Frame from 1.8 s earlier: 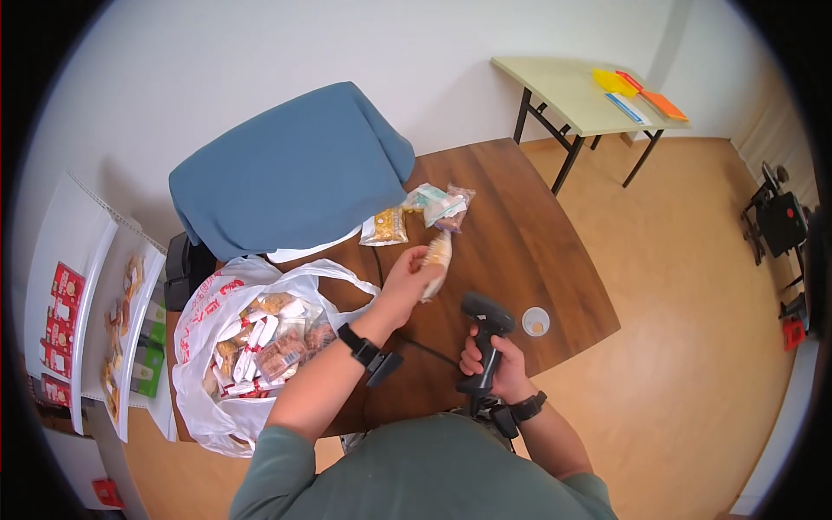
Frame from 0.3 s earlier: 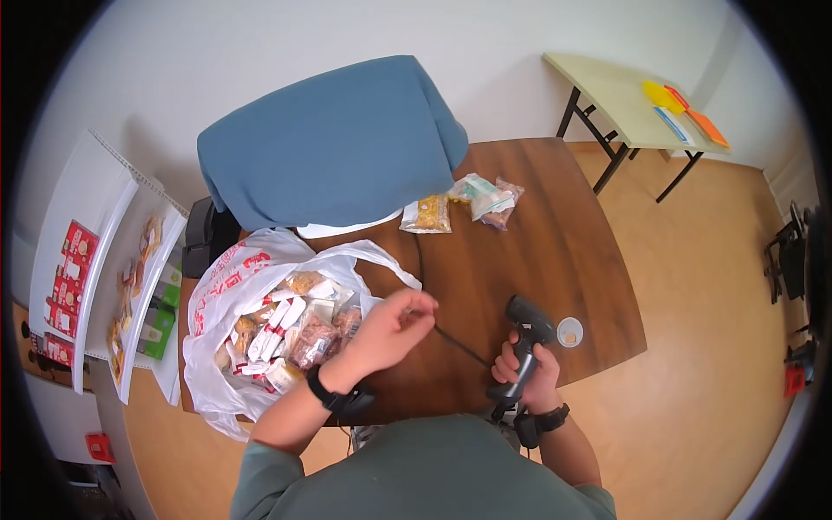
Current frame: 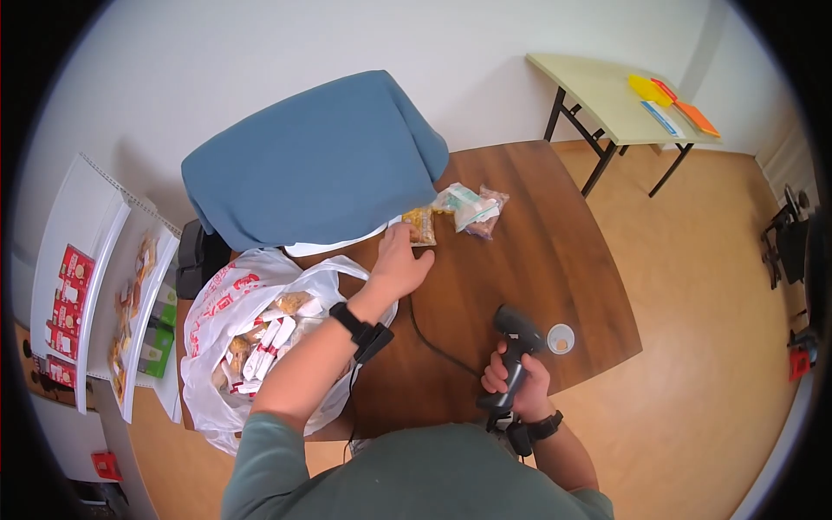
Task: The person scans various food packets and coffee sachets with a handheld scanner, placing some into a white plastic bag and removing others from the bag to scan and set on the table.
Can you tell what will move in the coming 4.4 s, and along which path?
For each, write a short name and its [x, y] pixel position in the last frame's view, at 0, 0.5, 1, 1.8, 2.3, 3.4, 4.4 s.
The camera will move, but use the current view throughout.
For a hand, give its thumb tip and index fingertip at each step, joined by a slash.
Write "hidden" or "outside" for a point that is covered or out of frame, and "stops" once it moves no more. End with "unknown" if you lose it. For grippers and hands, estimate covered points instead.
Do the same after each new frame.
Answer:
black handheld barcode scanner: [515, 348] [517, 352] [500, 364] [469, 373] [541, 329] [546, 326] hidden
white packet of yellow snacks: [419, 226] [420, 219] [403, 297] [255, 357] stops
green-and-white packet of yellow snacks: [464, 204] [464, 204] [464, 204] [464, 204] [464, 204] [454, 232] [461, 325]
left hand: [432, 252]/[421, 232] [424, 238]/[393, 210] [365, 303]/[415, 296] [240, 381]/[270, 355] [383, 377]/[379, 357] [452, 252]/[453, 253] [451, 357]/[438, 318]
right hand: [530, 356]/[504, 350] [531, 357]/[505, 351] [511, 367]/[488, 362] [476, 401]/[457, 371] [558, 331]/[534, 325] [556, 325]/[537, 318] unknown

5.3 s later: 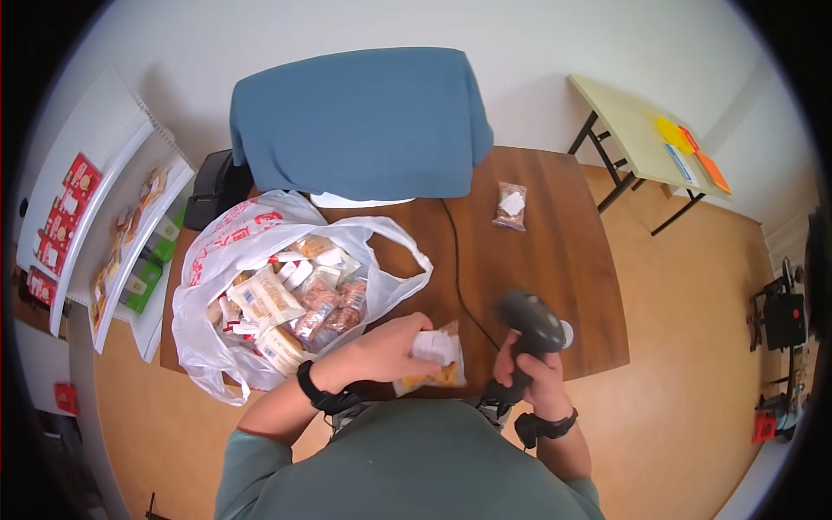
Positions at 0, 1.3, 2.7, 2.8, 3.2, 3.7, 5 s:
black handheld barcode scanner: [529, 335] [559, 322] [526, 321] [522, 319] [504, 322] [497, 322] [448, 387]
green-and-white packet of yellow snacks: [432, 359] [302, 268] stops
brown snack packet with white label: [511, 205] [511, 205] [315, 301] [287, 294] [264, 255] stops
clear packet of reddish-brown snacks: [347, 307] [347, 307] [347, 307] [347, 307] [347, 307] [347, 307] [398, 329]
left hand: [433, 364]/[428, 331] [517, 251]/[514, 227] [297, 330]/[290, 294] [272, 321]/[261, 287] [258, 294]/[245, 270] [305, 336]/[303, 318] [381, 357]/[377, 325]
right hand: [521, 359]/[512, 336] [566, 329]/[550, 318] [532, 331]/[515, 313] [527, 326]/[512, 310] [507, 327]/[495, 317] [498, 330]/[490, 308] [444, 414]/[438, 404]

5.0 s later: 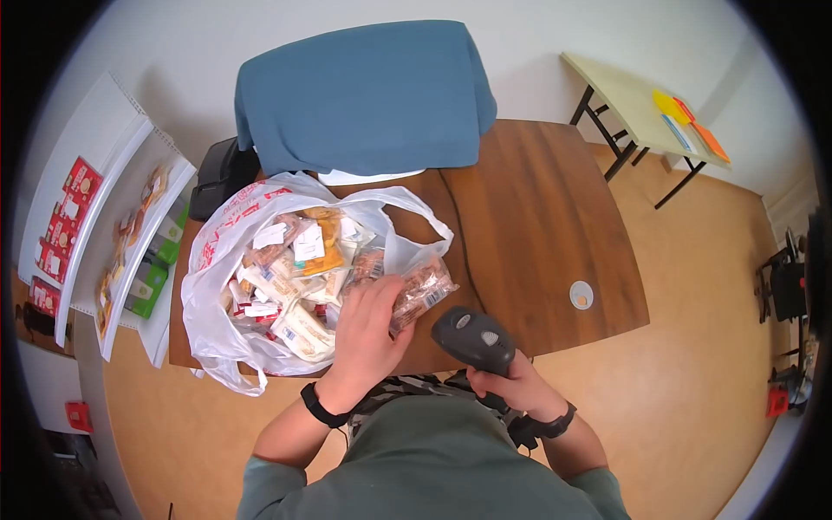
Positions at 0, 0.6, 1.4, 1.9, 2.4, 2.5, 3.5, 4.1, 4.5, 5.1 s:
black handheld barcode scanner: [477, 347] [565, 335] [501, 333] [463, 342] [513, 325] [523, 324] [529, 320] [506, 317] [510, 313] [480, 327]
green-and-white packet of yellow snacks: [317, 243] [317, 243] [317, 243] [317, 243] [317, 243] [317, 243] [317, 243] [317, 243] [330, 240] [415, 269]
clear packet of reddish-brown snacks: [421, 290] [526, 246] [525, 222] stops
clear packet of reddish-brown snacks: [367, 268] [367, 268] [367, 268] [363, 288] [452, 314] [462, 305] [532, 258] stops
left hand: [405, 321]/[401, 281] [524, 269]/[523, 232] [381, 299]/[362, 270] [367, 315]/[351, 283] [443, 337]/[436, 304] [455, 327]/[449, 297] [387, 292]/[389, 269] [324, 273]/[323, 251] [325, 270]/[324, 260] [380, 259]/[389, 263]
right hand: [476, 377]/[469, 366] [563, 365]/[546, 338] [501, 365]/[484, 338] [468, 370]/[455, 346] [518, 354]/[493, 334] [528, 353]/[503, 333] [536, 340]/[516, 319] [498, 336]/[492, 315] [504, 330]/[497, 310] [479, 353]/[469, 336]

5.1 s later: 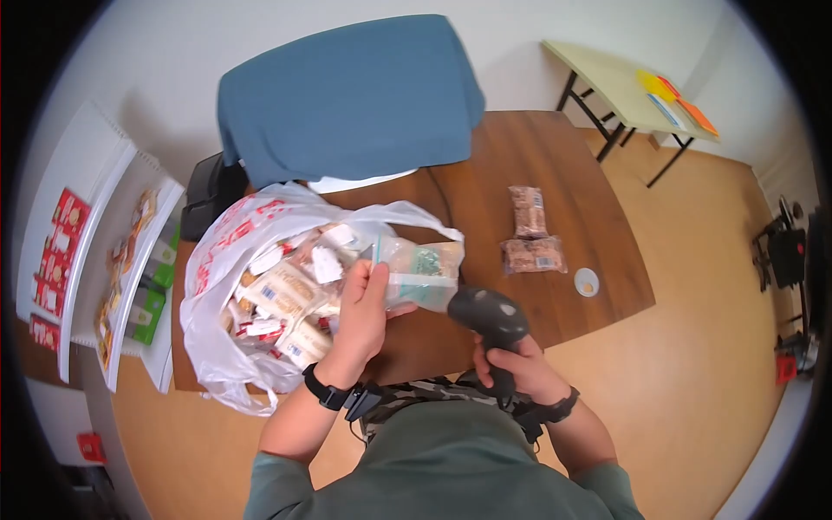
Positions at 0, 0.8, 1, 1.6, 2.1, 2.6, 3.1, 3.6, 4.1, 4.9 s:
black handheld barcode scanner: [491, 325] [572, 315] [569, 312] [561, 312] [558, 312] [538, 318] [475, 331] [456, 320] [573, 310] [564, 312]
green-and-white packet of yellow snacks: [419, 272] [538, 285] [540, 260] [528, 209] stops
brown snack packet with white label: [324, 263] [324, 263] [324, 263] [324, 263] [335, 267] [366, 263] [381, 275] [391, 286] [483, 312] [536, 222]
left hand: [382, 265]/[392, 268] [509, 279]/[510, 280] [516, 263]/[517, 262] [417, 313]/[435, 296] [339, 287]/[308, 236] [350, 273]/[334, 251] [368, 282]/[362, 267] [378, 308]/[371, 277] [466, 309]/[467, 298] [528, 240]/[517, 221]
right hand: [493, 352]/[480, 335] [577, 326]/[554, 302] [573, 322]/[551, 300] [563, 321]/[546, 300] [559, 318]/[548, 299] [528, 338]/[521, 312] [471, 356]/[463, 344] [456, 347]/[447, 339] [576, 320]/[559, 307] [566, 327]/[550, 310]

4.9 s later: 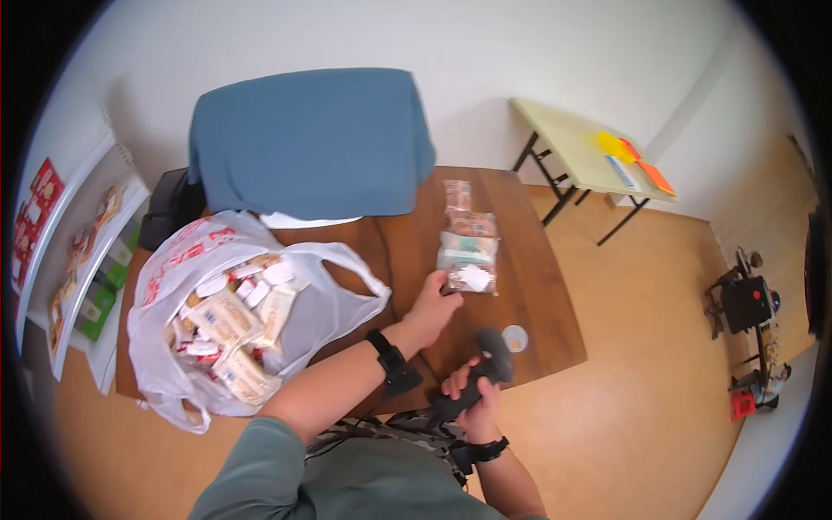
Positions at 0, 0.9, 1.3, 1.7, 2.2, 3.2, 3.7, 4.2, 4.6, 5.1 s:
black handheld barcode scanner: [486, 367] [479, 364] [480, 365] [474, 359] [442, 343] [466, 312] [460, 317] [440, 338] [449, 331] [441, 338]
white packet of yellow snacks: [224, 318] [224, 318] [223, 322] [206, 324] [384, 317] [473, 295] stops
red coffee sachet with white labels: hidden hidden hidden hidden hidden hidden hidden [303, 300] [355, 312] [381, 294]
red coffee sachet with white labels: hidden hidden hidden hidden hidden hidden hidden [330, 288] [385, 294] [390, 301]
left hand: [459, 295]/[451, 276] [228, 377]/[224, 372] [236, 351]/[238, 363] [203, 351]/[210, 355] [351, 323]/[355, 333] [296, 330]/[300, 321] [236, 324]/[224, 299] [311, 319]/[313, 313] [360, 329]/[363, 319] [351, 328]/[363, 303]
right hand: [486, 380]/[473, 363] [483, 368]/[470, 359] [485, 369]/[472, 361] [478, 364]/[465, 355] [440, 372]/[426, 359] [470, 324]/[449, 313] [468, 330]/[445, 321] [442, 362]/[424, 348] [440, 361]/[434, 350] [436, 369]/[431, 362]

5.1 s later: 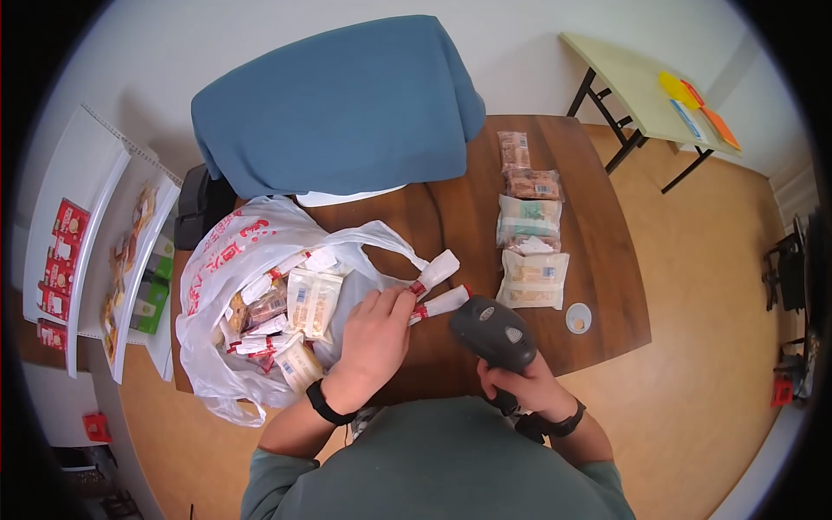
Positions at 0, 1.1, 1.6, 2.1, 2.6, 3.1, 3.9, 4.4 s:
black handheld barcode scanner: [495, 339] [525, 318] [531, 327] [495, 329] [481, 353] [472, 361] [532, 340] [512, 341]
red coffee sachet with white labels: [432, 276] [454, 204] stops
red coffee sachet with white labels: [435, 307] [477, 274] [459, 215] stops
white packet of yellow snacks: [312, 303] [312, 303] [312, 303] [312, 303] [303, 310] [398, 313] [482, 237] [462, 237]
left hand: [399, 324]/[410, 299] [446, 292]/[445, 272] [468, 312]/[480, 276] [326, 334]/[293, 305] [303, 338]/[304, 292] [380, 342]/[381, 296] [482, 274]/[457, 220] [319, 304]/[318, 286]
right hand: [488, 375]/[482, 366] [518, 346]/[508, 328] [524, 355]/[512, 335] [491, 360]/[476, 336] [478, 390]/[466, 367] [470, 400]/[463, 389] [534, 378]/[506, 344] [520, 374]/[491, 351]

